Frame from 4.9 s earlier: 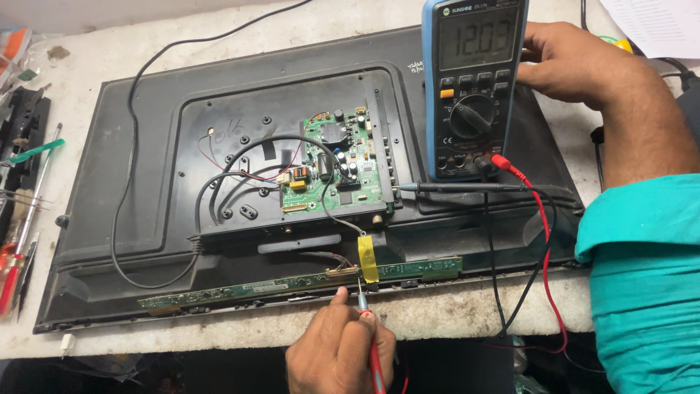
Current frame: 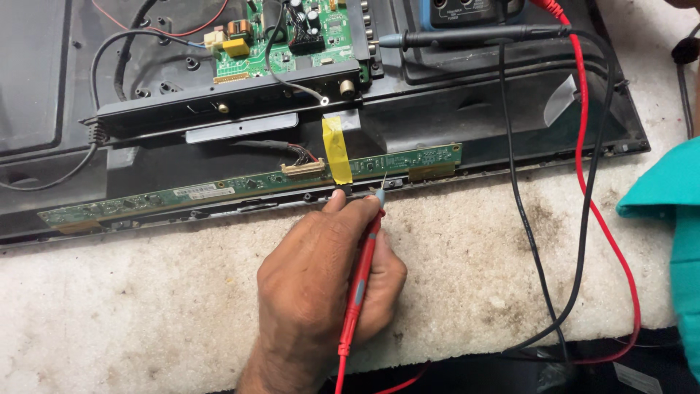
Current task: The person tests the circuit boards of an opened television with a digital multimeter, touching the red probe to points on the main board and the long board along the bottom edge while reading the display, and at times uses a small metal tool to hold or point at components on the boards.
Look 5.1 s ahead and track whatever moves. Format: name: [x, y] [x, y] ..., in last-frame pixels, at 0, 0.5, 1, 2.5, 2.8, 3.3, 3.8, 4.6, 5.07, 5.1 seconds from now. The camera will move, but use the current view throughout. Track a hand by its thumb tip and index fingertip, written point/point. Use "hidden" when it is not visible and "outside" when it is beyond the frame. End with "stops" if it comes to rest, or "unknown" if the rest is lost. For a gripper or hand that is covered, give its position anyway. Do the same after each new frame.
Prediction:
red multimeter probe: [360, 274] [359, 268] [362, 263] [363, 251] stops
left hand: [379, 231]/[374, 199] [378, 222]/[374, 193] [376, 222]/[373, 190] [380, 215]/[372, 187] stops

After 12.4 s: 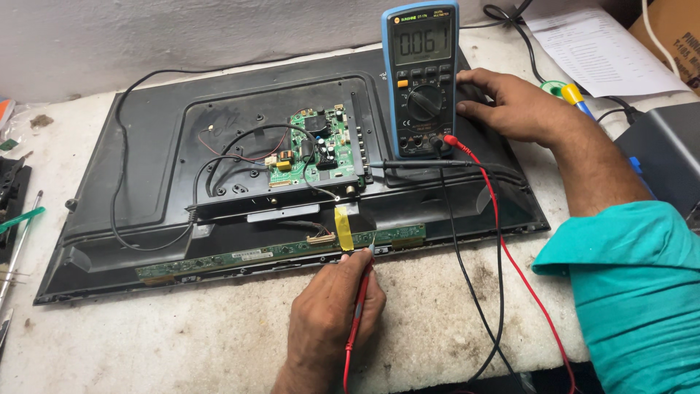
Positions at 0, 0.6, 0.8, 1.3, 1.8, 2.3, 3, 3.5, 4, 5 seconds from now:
red multimeter probe: [361, 301] [360, 299] [358, 309] [305, 321] [325, 340] [333, 306] stops
left hand: [374, 274]/[365, 251] [372, 273]/[366, 250] [372, 282]/[369, 258] [323, 296]/[314, 273] [345, 305]/[341, 279] [348, 277]/[345, 259] stops

